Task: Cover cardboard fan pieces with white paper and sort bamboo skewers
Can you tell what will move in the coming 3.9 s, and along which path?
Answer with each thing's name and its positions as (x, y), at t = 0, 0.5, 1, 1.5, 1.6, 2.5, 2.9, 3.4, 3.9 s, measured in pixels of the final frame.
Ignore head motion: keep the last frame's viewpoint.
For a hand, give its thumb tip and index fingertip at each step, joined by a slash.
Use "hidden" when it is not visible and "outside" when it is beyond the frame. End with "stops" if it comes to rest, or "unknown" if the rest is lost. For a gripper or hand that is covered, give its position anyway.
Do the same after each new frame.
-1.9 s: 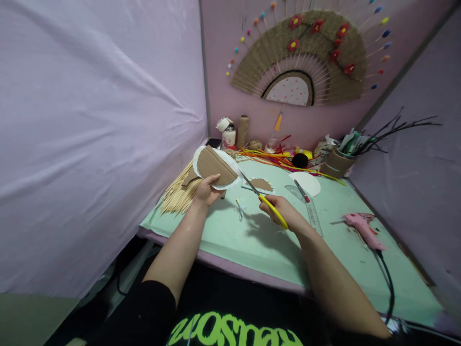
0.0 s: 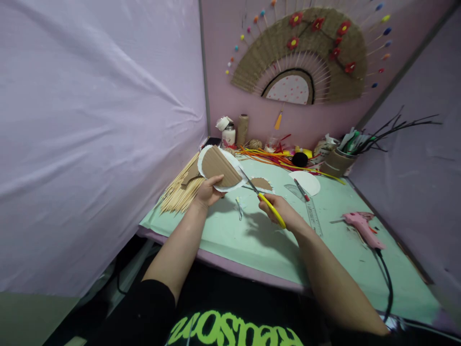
large cardboard semicircle with white paper backing: (220, 168) (221, 169) (224, 170) (225, 170) (225, 170) (228, 173) (228, 173) (228, 174) (231, 177)

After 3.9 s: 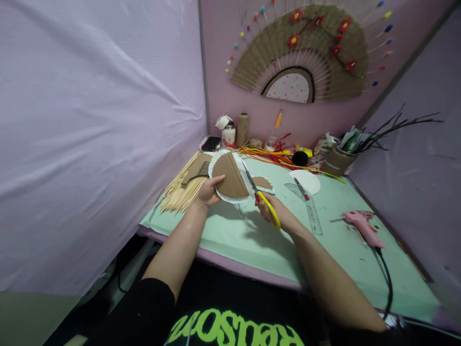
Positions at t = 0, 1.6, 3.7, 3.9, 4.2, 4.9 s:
large cardboard semicircle with white paper backing: (230, 176) (235, 180) (238, 186) (238, 186) (237, 186) (228, 175)
scissors with yellow and red handles: (259, 194) (260, 193) hidden (263, 191) (265, 190) (283, 184)
left hand: (225, 177)/(231, 169) (228, 179)/(235, 174) (233, 186)/(240, 181) (233, 185)/(239, 181) (232, 185)/(239, 181) (221, 173)/(228, 167)

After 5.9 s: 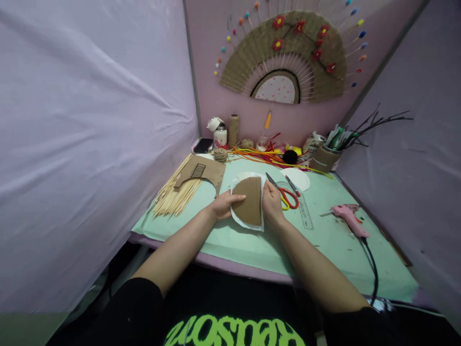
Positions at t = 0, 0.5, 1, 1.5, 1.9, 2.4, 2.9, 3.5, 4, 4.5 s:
large cardboard semicircle with white paper backing: (248, 201) (250, 202) (247, 195) (245, 194) (244, 195) (244, 191) (239, 190) (233, 183) (223, 179) (221, 178)
scissors with yellow and red handles: (282, 191) (282, 191) (282, 191) (282, 191) (282, 191) (282, 191) (282, 191) (282, 191) (278, 191) (263, 181)
left hand: (246, 197)/(250, 191) (251, 200)/(255, 195) (244, 192)/(248, 187) (246, 192)/(248, 186) (246, 193)/(248, 187) (242, 189)/(246, 184) (239, 187)/(243, 182) (230, 182)/(232, 175) (218, 177)/(219, 169) (215, 175)/(219, 167)
right hand: (263, 181)/(255, 186) (263, 181)/(258, 185) (266, 176)/(253, 181) (257, 184)/(254, 194) (254, 186)/(252, 193) (261, 180)/(252, 188) (253, 186)/(250, 196) (264, 181)/(260, 183) (279, 199)/(283, 198) (259, 187)/(258, 189)

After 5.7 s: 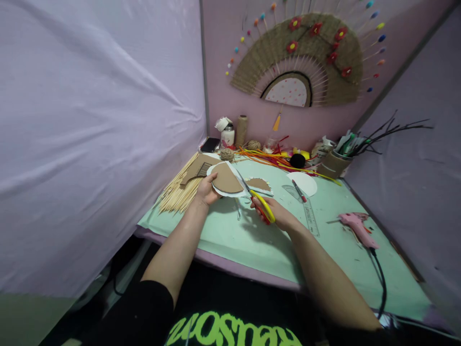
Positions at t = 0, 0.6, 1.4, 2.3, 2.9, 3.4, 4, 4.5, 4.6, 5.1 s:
left hand: (218, 174)/(224, 168) (219, 174)/(224, 168) (219, 174)/(225, 168) (219, 173)/(224, 168) (221, 175)/(228, 169) (222, 175)/(229, 170) (223, 175)/(229, 170) (223, 175)/(229, 169) (223, 176)/(230, 170) (226, 177)/(233, 173)

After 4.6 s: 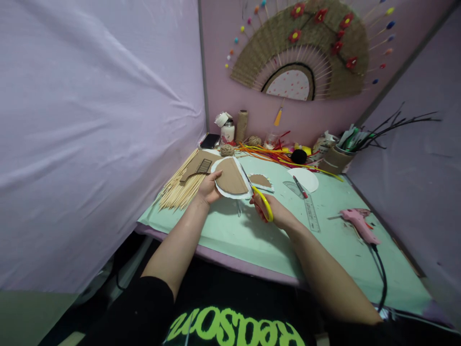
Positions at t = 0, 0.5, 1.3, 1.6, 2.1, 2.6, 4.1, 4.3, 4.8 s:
large cardboard semicircle with white paper backing: (231, 178) (234, 179) (234, 181) (236, 183) (236, 183) (237, 185) (243, 205) stops
scissors with yellow and red handles: (254, 190) (256, 189) (257, 188) (257, 187) (258, 188) (259, 187) (282, 178) stops
left hand: (223, 172)/(230, 167) (226, 174)/(234, 169) (226, 174)/(236, 171) (228, 175)/(237, 172) (227, 175)/(237, 172) (229, 178)/(239, 176) (240, 197)/(246, 194) (241, 197)/(248, 182) (242, 198)/(249, 184)
right hand: (250, 194)/(252, 204) (253, 191)/(255, 204) (254, 189)/(260, 205) (255, 189)/(261, 205) (255, 189)/(262, 205) (257, 187)/(260, 204) (260, 189)/(270, 185) stops

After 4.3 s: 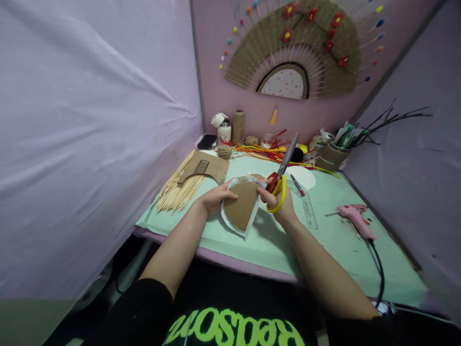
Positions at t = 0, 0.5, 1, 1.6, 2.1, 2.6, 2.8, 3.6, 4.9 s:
large cardboard semicircle with white paper backing: (241, 205) (240, 208) (239, 211) (236, 177) (207, 162) (213, 165) stops
scissors with yellow and red handles: (279, 176) (278, 176) (273, 179) (279, 181) (250, 188) stops
left hand: (238, 197)/(245, 181) (239, 198)/(246, 184) (238, 199)/(247, 181) (247, 188)/(248, 174) (216, 158)/(220, 153) (219, 160)/(224, 156) (218, 160)/(224, 157) (220, 160)/(226, 156) (217, 160)/(222, 156)
right hand: (257, 188)/(267, 184) (256, 188)/(266, 184) (254, 190)/(261, 186) (255, 185)/(265, 185) (245, 190)/(245, 198) (244, 191)/(249, 201) stops

